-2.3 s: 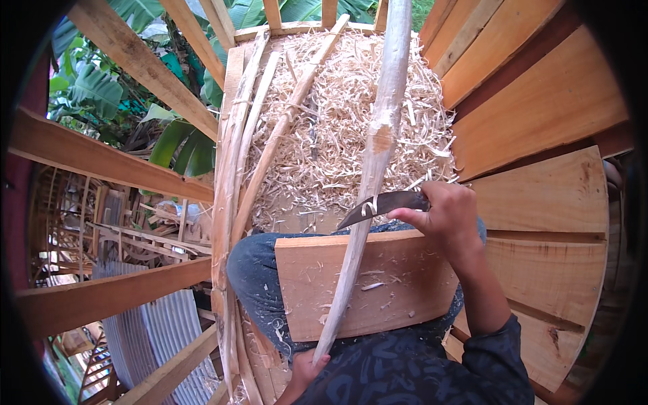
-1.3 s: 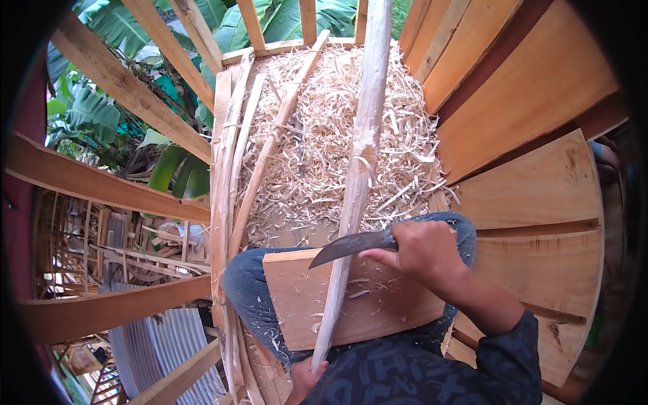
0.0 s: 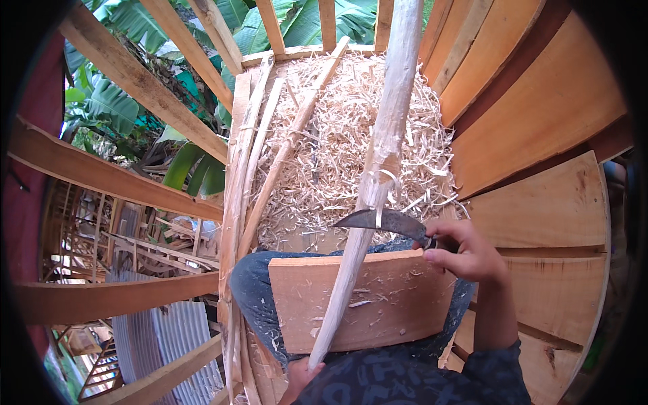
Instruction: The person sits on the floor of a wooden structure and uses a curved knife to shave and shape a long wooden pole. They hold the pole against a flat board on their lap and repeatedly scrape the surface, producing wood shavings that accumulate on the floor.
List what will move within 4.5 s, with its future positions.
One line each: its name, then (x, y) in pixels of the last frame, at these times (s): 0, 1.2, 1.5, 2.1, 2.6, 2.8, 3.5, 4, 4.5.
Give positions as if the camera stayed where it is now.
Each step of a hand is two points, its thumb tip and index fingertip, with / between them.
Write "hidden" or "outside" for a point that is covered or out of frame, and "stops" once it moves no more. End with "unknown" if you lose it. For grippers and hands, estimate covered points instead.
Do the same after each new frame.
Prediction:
long pale wooden pole: (374, 197) (365, 201) (369, 200) (368, 203) (361, 202) (365, 201) (389, 195) (399, 196) (406, 196)
curved knife with dark handle: (395, 222) (372, 275) (365, 301) (392, 226) (388, 227) (389, 227) (404, 222) (366, 285) (370, 306)
right hand: (423, 252)/(422, 249) (403, 282)/(396, 274) (397, 298)/(389, 286) (414, 269)/(405, 254) (400, 267)/(401, 253) (397, 266)/(402, 254) (409, 276)/(410, 264) (393, 298)/(393, 285) (404, 313)/(405, 301)

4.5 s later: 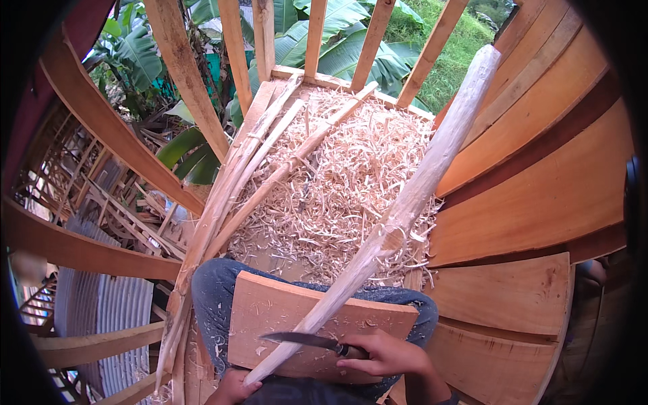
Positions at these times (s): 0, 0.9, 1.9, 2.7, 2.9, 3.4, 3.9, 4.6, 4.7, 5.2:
long pale wooden pole: (377, 248) (381, 248) (386, 251) (384, 244) (382, 241) (371, 239) (382, 250) (387, 249) (390, 249) (360, 250)
curved knife with dark handle: (318, 341) (377, 279) (496, 241) (381, 309) (367, 311) (393, 256) (379, 295) (439, 265) (432, 281) (423, 301)
left hand: (259, 383)/(249, 385) (262, 384)/(254, 383) (262, 385)/(255, 383) (260, 384)/(254, 383) (261, 383)/(253, 384) (260, 380)/(259, 375) (258, 384)/(250, 386) (263, 385)/(258, 381) (264, 386)/(257, 382) (260, 390)/(249, 388)
right hand: (348, 355)/(351, 345) (365, 335)/(367, 327) (453, 279)/(451, 279) (366, 318)/(373, 316) (355, 323)/(364, 317) (397, 260)/(416, 271) (371, 303)/(385, 301) (438, 273)/(431, 295) (425, 290)/(420, 310) (416, 311)/(414, 328)

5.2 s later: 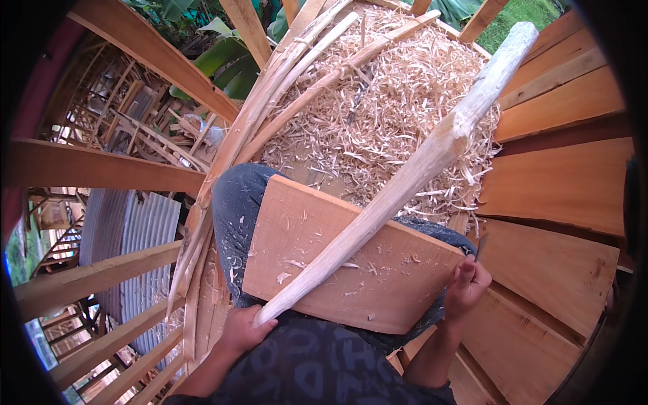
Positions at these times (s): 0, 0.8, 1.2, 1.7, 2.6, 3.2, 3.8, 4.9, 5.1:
long pale wooden pole: (415, 176) (391, 171) (405, 170) (399, 162) (397, 177) (404, 172) (405, 164) (429, 167) (419, 170)
curved knife with dark handle: (479, 250) (355, 279) (401, 231) (400, 221) (435, 228) (468, 217) (419, 224) (478, 224) (401, 250)
left hand: (276, 323)/(265, 319) (276, 324)/(268, 335) (284, 323)/(277, 333) (280, 321)/(273, 334) (277, 317)/(271, 337) (278, 314)/(270, 335) (276, 313)/(271, 328) (290, 315)/(277, 314) (288, 316)/(280, 317)
right hand: (472, 260)/(460, 280) (359, 293)/(380, 295) (401, 249)/(416, 260) (404, 243)/(421, 252) (429, 248)/(440, 267) (463, 235)/(466, 258) (419, 243)/(431, 266) (475, 238)/(471, 265) (403, 275)/(417, 291)

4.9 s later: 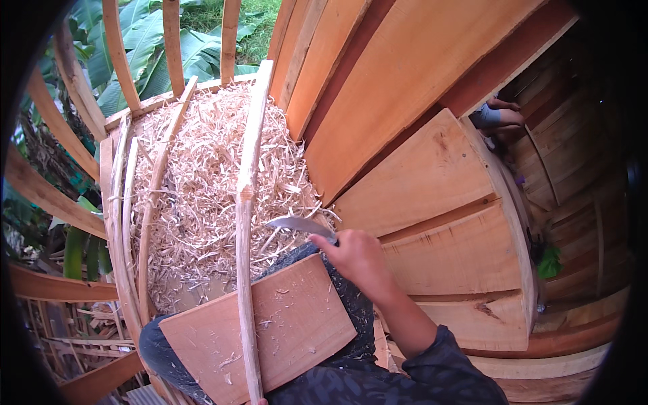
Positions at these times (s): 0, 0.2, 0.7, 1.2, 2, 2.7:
long pale wooden pole: (244, 223) (244, 229) (252, 228) (255, 231) (247, 216) (257, 232)
curved knife with dark handle: (309, 226) (272, 299) (268, 278) (288, 276) (262, 235) (288, 219)
right hand: (312, 239)/(339, 252) (285, 314)/(317, 308) (275, 288)/(306, 278) (292, 287)/(322, 281) (269, 249)/(299, 250) (296, 234)/(306, 236)

